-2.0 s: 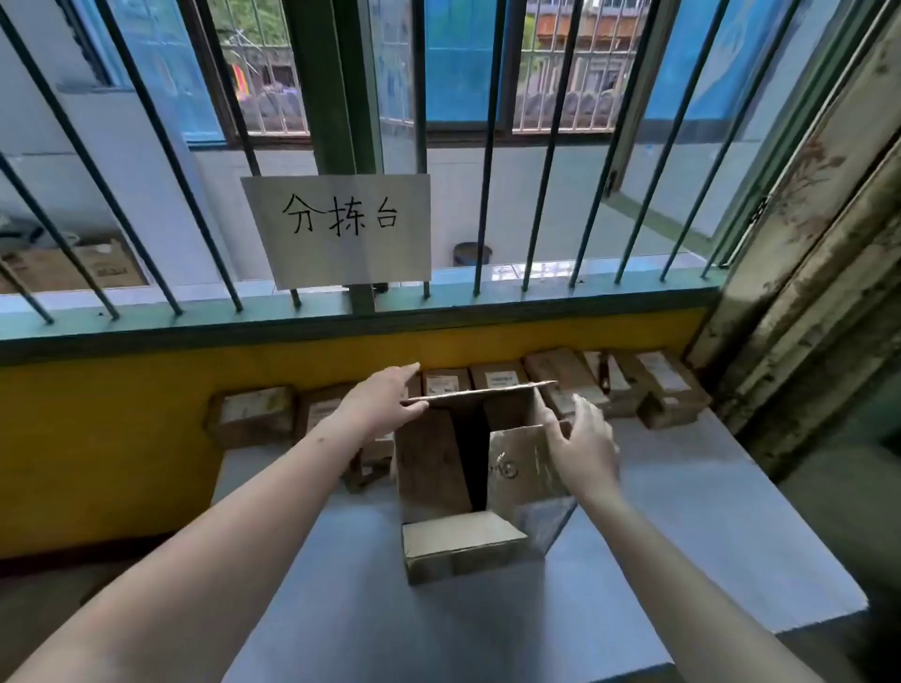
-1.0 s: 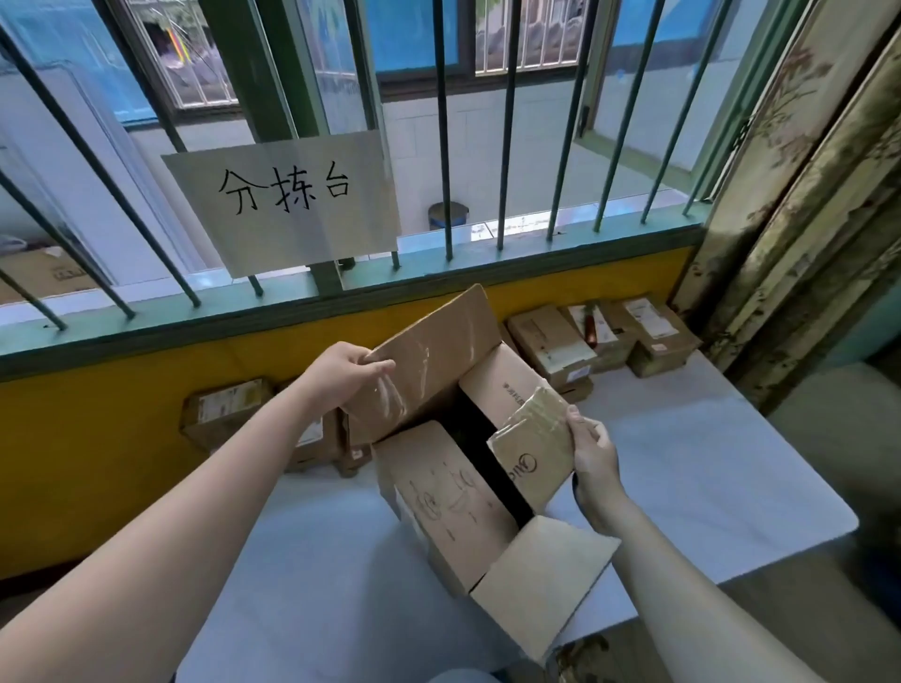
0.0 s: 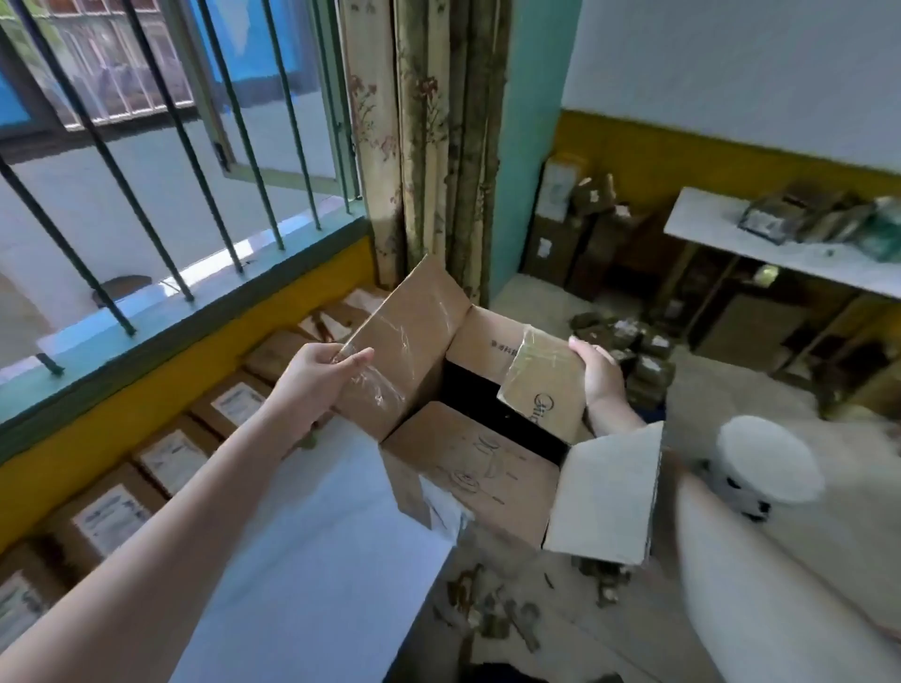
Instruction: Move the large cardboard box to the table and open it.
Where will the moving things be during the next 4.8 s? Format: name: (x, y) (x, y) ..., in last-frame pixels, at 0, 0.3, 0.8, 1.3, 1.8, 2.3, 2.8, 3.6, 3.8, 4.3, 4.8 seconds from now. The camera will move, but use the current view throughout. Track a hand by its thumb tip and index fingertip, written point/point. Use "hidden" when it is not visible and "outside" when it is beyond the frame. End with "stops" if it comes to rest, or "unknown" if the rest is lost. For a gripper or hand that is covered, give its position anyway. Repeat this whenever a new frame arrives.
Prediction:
large brown cardboard box: (486, 434) (576, 428) (691, 392) (712, 334) (755, 299) (841, 279) (899, 265) outside outside outside outside
left hand: (376, 347)/(371, 367) (502, 327)/(490, 350) (661, 278)/(645, 295) (688, 220)/(681, 233) (745, 182)/(730, 193) (846, 164)/(831, 178) (900, 157)/(895, 164) outside outside outside outside
right hand: (571, 340)/(566, 347) (687, 349)/(678, 358) (828, 322)/(805, 336) (822, 273)/(814, 284) (866, 241)/(860, 248) outside outside outside outside outside outside

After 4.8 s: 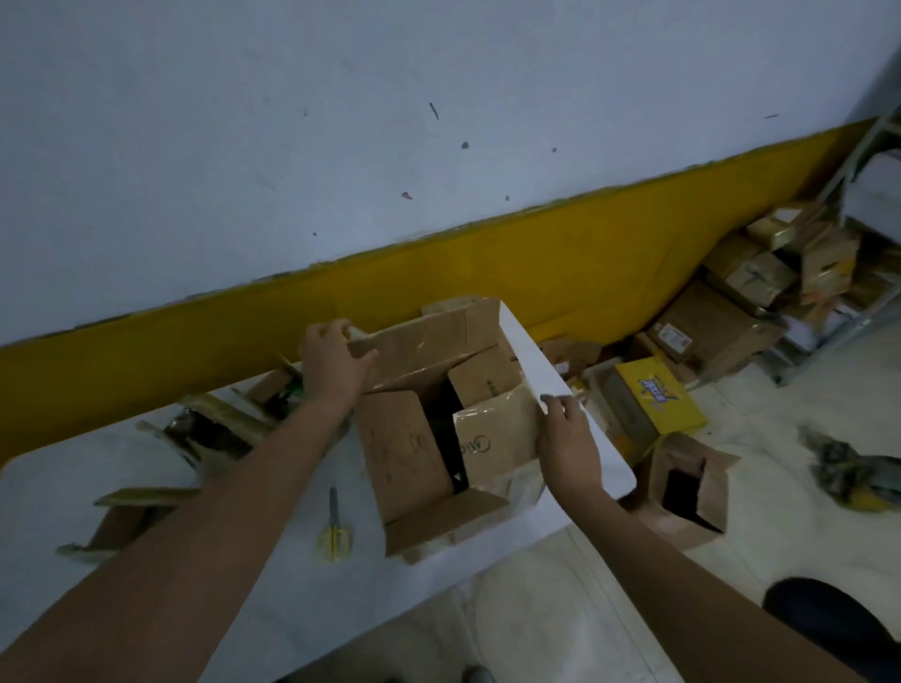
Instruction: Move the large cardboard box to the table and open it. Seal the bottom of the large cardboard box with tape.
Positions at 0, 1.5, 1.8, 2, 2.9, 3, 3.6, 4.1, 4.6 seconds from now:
yellow-green roll of clear tape: outside outside outside outside outside outside (371, 553) (590, 473) (562, 519)
left hand: (373, 350)/(355, 334) outside outside outside outside (204, 670)/(206, 662) (335, 512)/(322, 475) (486, 432)/(480, 409) (511, 525)/(482, 489)
right hand: (547, 424)/(545, 403) (192, 626)/(196, 631) (235, 671)/(231, 674) (252, 665)/(256, 672) (204, 674)/(195, 674) (197, 639)/(186, 646) (397, 480)/(381, 468) (588, 389)/(570, 379) (515, 438)/(510, 438)

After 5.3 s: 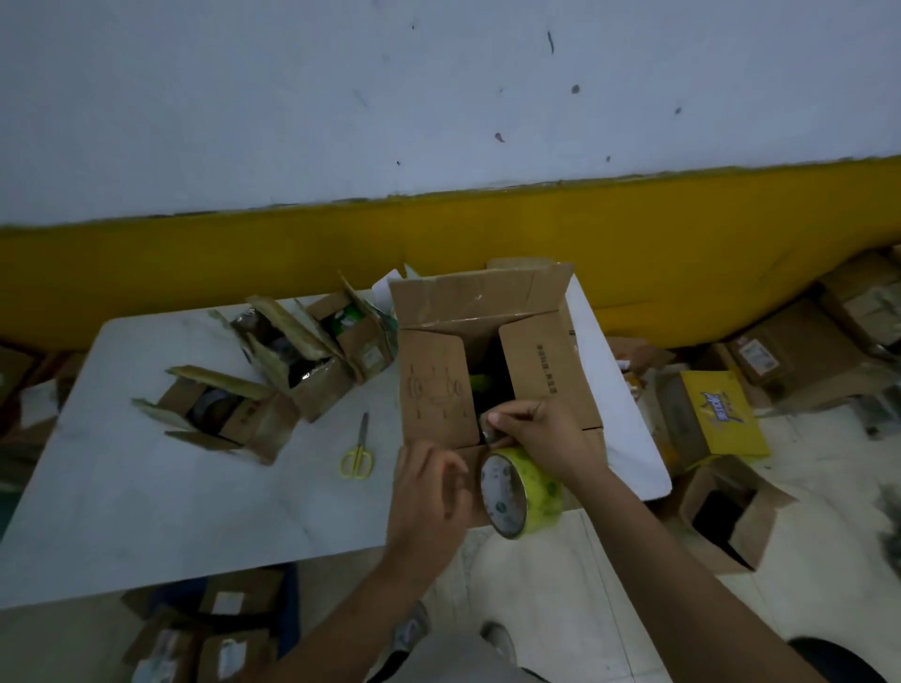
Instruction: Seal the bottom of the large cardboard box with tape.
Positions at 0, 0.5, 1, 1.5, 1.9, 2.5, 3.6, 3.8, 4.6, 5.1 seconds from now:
yellow-green roll of clear tape: (520, 491) (519, 486) (518, 490) (517, 492) (537, 565) (525, 552) (537, 487) (524, 489) (516, 527) (510, 523)
left hand: (458, 481)/(459, 475) (545, 502)/(560, 515) (539, 504)/(553, 513) (533, 509)/(547, 522) (553, 549)/(560, 564) (548, 538)/(526, 509) (563, 456)/(553, 436) (539, 435)/(540, 434) (541, 472)/(512, 500) (523, 480)/(505, 487)
right hand: (494, 414)/(484, 420) (492, 420)/(484, 425) (488, 441)/(498, 418) (491, 450)/(486, 447) (495, 442)/(484, 444) (495, 446)/(485, 445) (524, 434)/(523, 435) (516, 396)/(517, 388) (489, 392)/(513, 382) (486, 416)/(488, 355)

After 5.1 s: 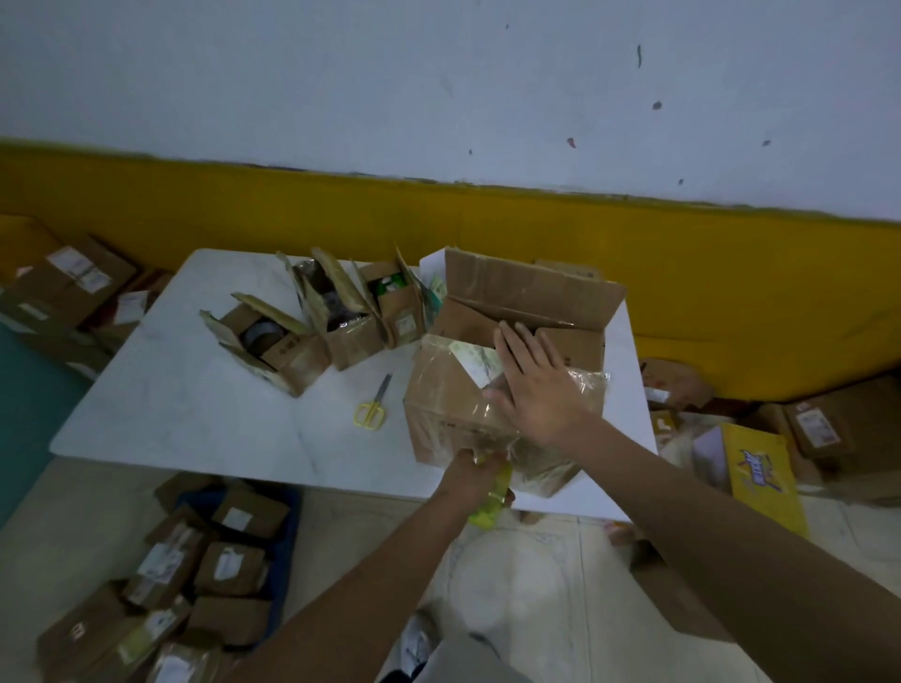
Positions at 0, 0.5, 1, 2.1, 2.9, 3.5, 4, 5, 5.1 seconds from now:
large brown cardboard box: (510, 377) (511, 368) (521, 358) stops
yellow-green roll of clear tape: (490, 496) (496, 469) (511, 472) (511, 472) (511, 472) (515, 445) (517, 485) (469, 526) (443, 534)
yellow-handled scissors: (373, 407) (373, 407) (375, 403) (375, 417) (451, 311) (531, 369) (529, 374) (528, 477) (486, 486)
left hand: (507, 453)/(491, 458) (519, 428)/(507, 433) (369, 415)/(372, 424) (329, 403)/(336, 404) (423, 262)/(435, 265) (540, 432)/(507, 428) (542, 448)/(531, 439) (488, 486)/(476, 483) (448, 491)/(442, 489)
right hand: (486, 385)/(502, 332) (489, 418)/(497, 358) (411, 414)/(408, 370) (360, 398)/(371, 409) (412, 294)/(445, 275) (535, 381)/(554, 347) (540, 382)/(543, 378) (535, 485)/(547, 500) (501, 496)/(517, 506)

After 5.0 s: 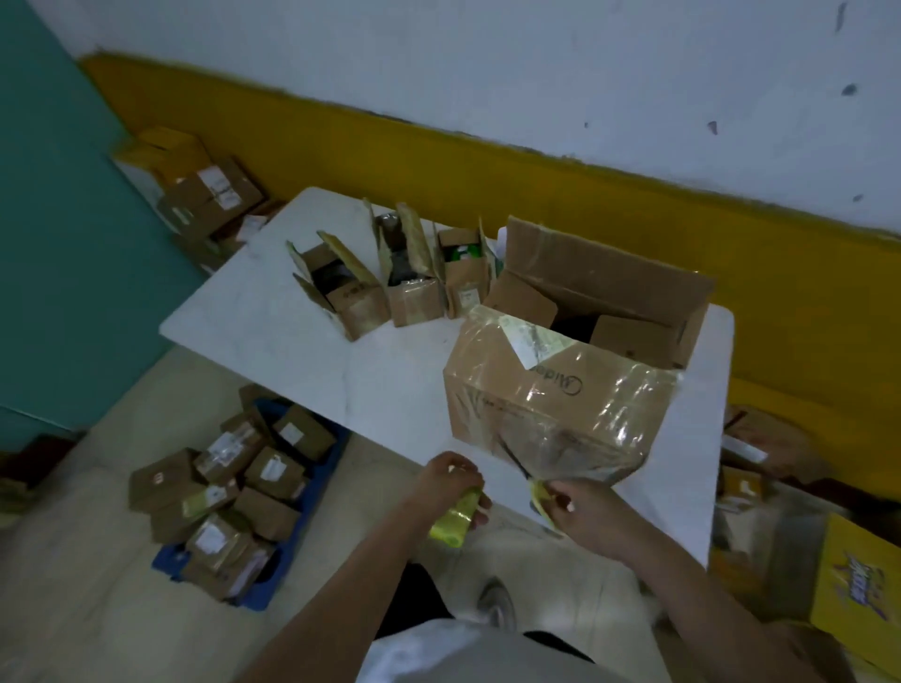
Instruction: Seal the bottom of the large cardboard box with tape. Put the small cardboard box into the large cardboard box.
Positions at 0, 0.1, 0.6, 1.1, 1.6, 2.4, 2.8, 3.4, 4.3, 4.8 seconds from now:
yellow-green roll of clear tape: (455, 515) (429, 513) (345, 450) (331, 453) (317, 453) (323, 438) stops
yellow-handled scissors: (534, 489) (490, 482) (395, 387) stops
left hand: (484, 483)/(475, 476) (445, 474)/(441, 470) (349, 432)/(351, 419) (339, 432)/(329, 407) (324, 423)/(296, 415) (341, 398)/(328, 408) (321, 374)/(275, 397) (558, 318)/(563, 315) (571, 339)/(536, 358) (548, 325)/(532, 321)
right hand: (533, 499)/(542, 519) (497, 498)/(512, 514) (390, 393)/(393, 397) (343, 417)/(348, 424) (340, 408)/(343, 412) (340, 436)/(344, 403) (339, 427)/(344, 399) (545, 374)/(573, 341) (527, 418)/(551, 366) (586, 396)/(576, 357)

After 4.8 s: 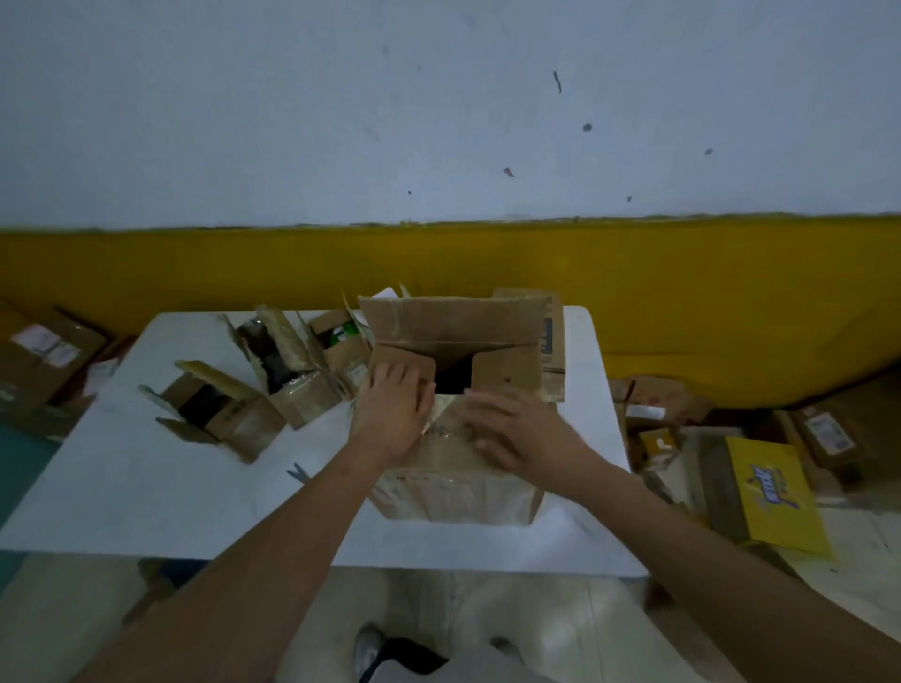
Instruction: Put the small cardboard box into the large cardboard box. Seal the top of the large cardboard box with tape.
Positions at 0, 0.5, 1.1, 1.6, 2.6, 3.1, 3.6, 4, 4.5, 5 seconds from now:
yellow-green roll of clear tape: (245, 584) (245, 584) (245, 584) (245, 584) (245, 571) (212, 561) (275, 375) (442, 356) (461, 376) (476, 375)
left hand: (429, 382)/(416, 382) (397, 398)/(353, 353) (423, 402)/(392, 359) (419, 377)/(392, 345) (255, 536)/(233, 562) (231, 516)/(222, 527) (311, 334)/(316, 343) (445, 383)/(467, 315) (447, 381)/(451, 357) (460, 382)/(461, 350)
right hand: (481, 438)/(461, 405) (474, 352)/(472, 350) (467, 363)/(496, 328) (471, 370)/(489, 332) (267, 515)/(263, 508) (241, 526)/(259, 546) (316, 346)/(313, 345) (488, 356)/(485, 366) (561, 358)/(555, 369) (551, 389)/(544, 400)

